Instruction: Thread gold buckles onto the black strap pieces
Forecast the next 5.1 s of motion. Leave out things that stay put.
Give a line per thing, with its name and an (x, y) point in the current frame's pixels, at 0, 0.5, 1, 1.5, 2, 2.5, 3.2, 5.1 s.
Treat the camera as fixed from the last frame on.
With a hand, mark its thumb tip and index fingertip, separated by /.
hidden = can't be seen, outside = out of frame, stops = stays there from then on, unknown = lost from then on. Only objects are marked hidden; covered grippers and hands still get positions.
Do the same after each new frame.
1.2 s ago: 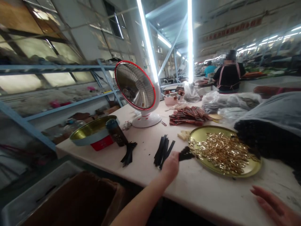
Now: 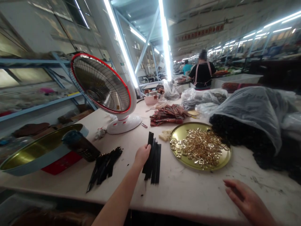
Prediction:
black strap piece: (149, 146) (164, 160) (192, 185) (216, 206) (220, 195) (219, 197) (216, 193) hidden
left hand: (152, 147)/(151, 148) (161, 151)/(161, 152) (184, 183)/(184, 181) (221, 196)/(227, 197) (218, 178)/(219, 176) (218, 180)/(218, 178) (222, 191)/(218, 184) unknown
right hand: (227, 190)/(224, 182) (224, 193)/(220, 183) (222, 179)/(219, 176) (223, 170)/(219, 166) (217, 151)/(216, 152) (215, 152)/(214, 153) (245, 140)/(242, 133) unknown

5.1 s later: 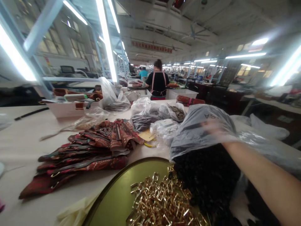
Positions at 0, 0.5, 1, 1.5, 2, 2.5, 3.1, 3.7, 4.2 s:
plastic bag of black loops: hidden (210, 143) (220, 156) stops

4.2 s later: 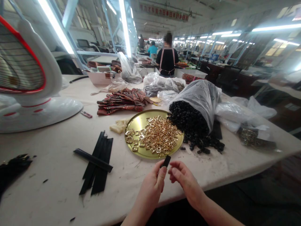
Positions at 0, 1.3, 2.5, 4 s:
black strap piece: (165, 165) (164, 169) (170, 191) (169, 187)
gold buckle: hidden (172, 168) (171, 191) (170, 186)
left hand: (167, 168)/(166, 164) (166, 175)/(168, 177) (170, 196)/(174, 201) (173, 196)/(173, 197)
right hand: (172, 169)/(169, 166) (174, 165)/(175, 165) (170, 191)/(171, 190) (172, 184)/(171, 185)

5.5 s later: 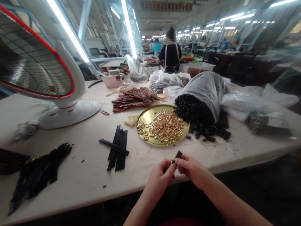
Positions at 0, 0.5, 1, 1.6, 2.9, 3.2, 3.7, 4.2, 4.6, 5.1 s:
black strap piece: (173, 163) (174, 165) (172, 162) (173, 163) (173, 148) (175, 154) (175, 163) (170, 159) (169, 156) (172, 164)
gold buckle: (174, 161) (175, 165) (173, 161) (173, 162) hidden hidden hidden (172, 157) (171, 153) (178, 159)
left hand: (176, 165)/(175, 171) (178, 169)/(176, 173) (175, 164)/(174, 170) (175, 166)/(175, 171) (174, 149)/(173, 153) (176, 155)/(176, 159) (179, 165)/(179, 165) (172, 159)/(170, 152) (173, 155)/(171, 154) (176, 163)/(173, 161)
right hand: (176, 162)/(176, 163) (176, 163)/(178, 165) (175, 158)/(176, 161) (176, 160)/(177, 163) (181, 143)/(182, 145) (182, 150)/(183, 151) (181, 163)/(181, 157) (181, 159)/(176, 159) (183, 151)/(175, 154) (178, 163)/(181, 163)

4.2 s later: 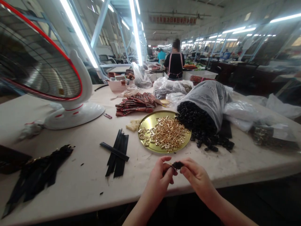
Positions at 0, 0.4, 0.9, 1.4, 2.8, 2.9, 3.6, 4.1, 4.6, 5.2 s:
black strap piece: (171, 168) (169, 161) (173, 171) (181, 188) (176, 180) (177, 181) (180, 188) (179, 184) (178, 180) (180, 190)
gold buckle: (173, 166) (172, 161) (179, 168) (186, 174) (185, 178) (185, 178) (188, 182) (189, 179) (189, 176) (191, 184)
left hand: (173, 168)/(171, 161) (174, 164)/(172, 163) (177, 173)/(173, 171) (182, 186)/(180, 187) (180, 185)/(178, 185) (179, 187)/(178, 187) (178, 191)/(178, 191) (178, 187)/(180, 184) (178, 186)/(179, 183) (180, 196)/(181, 189)
right hand: (182, 168)/(177, 168) (185, 161)/(176, 163) (179, 174)/(182, 173) (181, 178)/(190, 179) (181, 181)/(180, 182) (181, 183)/(179, 185) (186, 186)/(183, 185) (186, 183)/(184, 183) (183, 180)/(183, 180) (186, 187)/(185, 188)

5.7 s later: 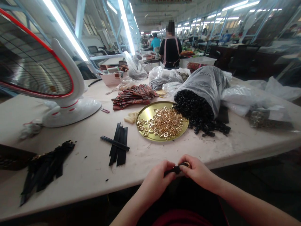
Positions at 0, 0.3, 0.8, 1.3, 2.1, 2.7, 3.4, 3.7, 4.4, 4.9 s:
black strap piece: (173, 169) (175, 170) (171, 165) (174, 168) (171, 159) (163, 152) (160, 153) stops
black strap piece: (115, 143) (115, 143) (115, 143) (115, 143) (115, 143) (113, 144) (167, 171) (172, 165) (173, 150) (171, 154)
gold buckle: (186, 164) (184, 165) (184, 160) (185, 163) hidden hidden (179, 148) stops
small black keeper loop: (177, 169) (176, 170) (175, 164) (179, 167) hidden hidden hidden hidden hidden (174, 149)
small black keeper loop: hidden hidden hidden hidden hidden hidden hidden (188, 127) (181, 135) (182, 149)
left hand: (174, 173)/(177, 168) (172, 168)/(175, 171) (172, 169)/(175, 163) (176, 174)/(177, 168) (172, 161)/(175, 163) (116, 144)/(119, 144) (172, 154)/(172, 158) (177, 155)/(177, 153) (176, 146)/(175, 149) (169, 156)/(169, 158)
right hand: (181, 168)/(179, 168) (181, 169)/(179, 168) (177, 162)/(178, 163) (181, 165)/(180, 167) (172, 164)/(168, 158) (174, 150)/(172, 144) (189, 127)/(190, 129) (189, 133)/(187, 129) (182, 135)/(183, 138) (183, 150)/(181, 147)

